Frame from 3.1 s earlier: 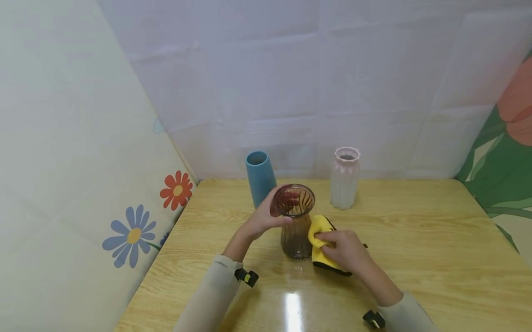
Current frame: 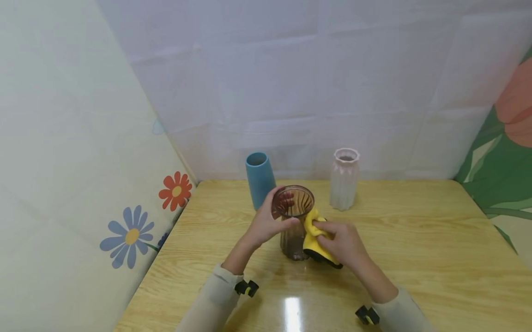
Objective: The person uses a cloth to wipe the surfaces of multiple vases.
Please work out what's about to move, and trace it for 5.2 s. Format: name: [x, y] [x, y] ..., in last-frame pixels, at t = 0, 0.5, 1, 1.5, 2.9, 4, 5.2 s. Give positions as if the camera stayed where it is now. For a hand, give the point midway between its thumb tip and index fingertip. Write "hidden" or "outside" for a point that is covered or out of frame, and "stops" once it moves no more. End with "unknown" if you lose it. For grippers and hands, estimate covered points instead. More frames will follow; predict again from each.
yellow cloth with black trim: [318, 238] [322, 244] [326, 246] [331, 249] [316, 237] [322, 246] [333, 221]
right hand: [306, 231] [308, 240] [310, 247] [313, 251] [302, 227] [303, 241] [328, 207]

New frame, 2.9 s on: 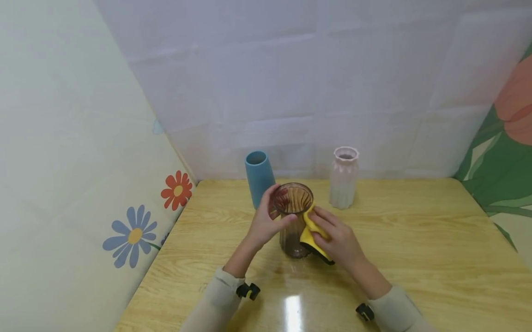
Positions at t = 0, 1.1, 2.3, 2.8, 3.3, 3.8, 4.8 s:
yellow cloth with black trim: [315, 235] [322, 244] [332, 219] [317, 223] [315, 227] [313, 240] [323, 250]
right hand: [301, 225] [302, 240] [327, 205] [308, 205] [307, 209] [302, 223] [306, 242]

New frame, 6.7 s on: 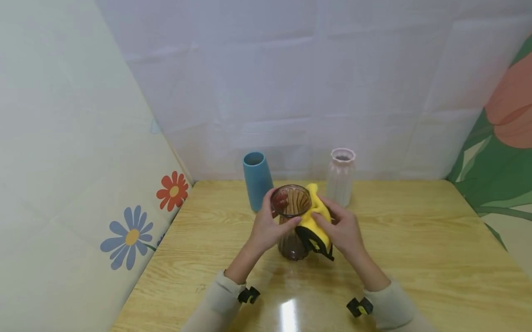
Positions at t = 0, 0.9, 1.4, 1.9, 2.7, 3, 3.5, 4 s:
yellow cloth with black trim: [315, 223] [312, 239] [313, 244] [319, 249] [327, 240] [325, 220] [314, 219] [310, 224]
right hand: [305, 204] [300, 225] [301, 233] [301, 240] [317, 226] [318, 206] [305, 205] [300, 212]

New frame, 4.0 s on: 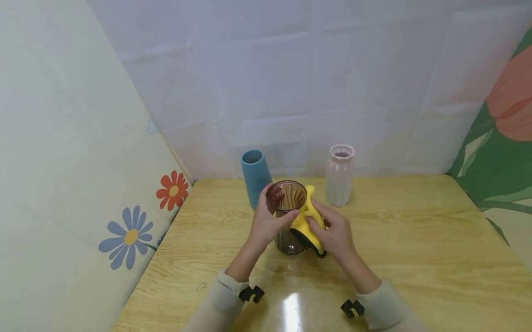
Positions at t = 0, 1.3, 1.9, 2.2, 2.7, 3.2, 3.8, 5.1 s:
purple ribbed glass vase: [288, 219] [288, 218] [288, 218] [289, 218] [289, 219] [290, 218] [292, 214] [296, 201]
yellow cloth with black trim: [309, 222] [314, 240] [321, 245] [326, 247] [330, 249] [330, 247] [332, 244] [339, 231]
left hand: [274, 196] [278, 194] [277, 195] [277, 195] [276, 197] [276, 196] [280, 192] [282, 179]
right hand: [299, 210] [297, 233] [299, 241] [300, 245] [305, 246] [318, 234] [322, 229] [334, 215]

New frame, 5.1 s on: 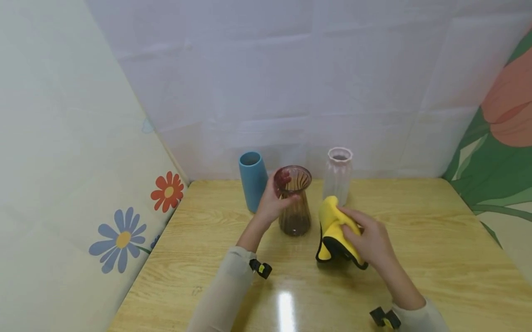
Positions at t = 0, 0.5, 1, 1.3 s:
purple ribbed glass vase: [294, 203] [294, 197] [295, 191] [295, 188]
yellow cloth with black trim: [338, 234] [340, 228] [343, 220] [345, 217]
left hand: [280, 181] [281, 176] [282, 171] [282, 168]
right hand: [332, 218] [336, 211] [341, 204] [345, 200]

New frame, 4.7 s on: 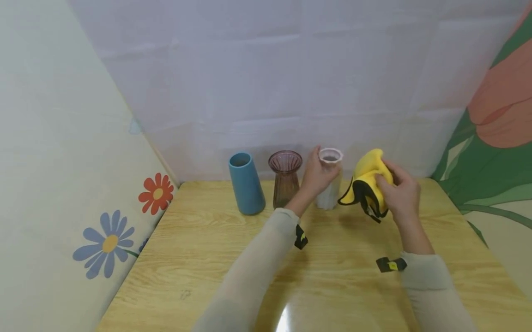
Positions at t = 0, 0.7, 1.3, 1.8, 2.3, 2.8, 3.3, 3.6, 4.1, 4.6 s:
pink and white ceramic vase: [329, 180] [329, 180] [327, 183] [325, 189] [321, 197] [315, 204] [305, 211] [297, 216] [289, 220] [285, 222]
yellow cloth with black trim: [369, 184] [362, 182] [359, 184] [352, 188] [345, 196] [337, 204] [326, 211] [319, 216] [310, 222] [307, 229]
left hand: [320, 155] [324, 157] [323, 161] [322, 169] [318, 176] [312, 181] [299, 189] [293, 193] [284, 199] [280, 201]
right hand: [370, 166] [363, 163] [359, 166] [349, 171] [339, 180] [330, 188] [317, 196] [310, 202] [301, 208] [297, 215]

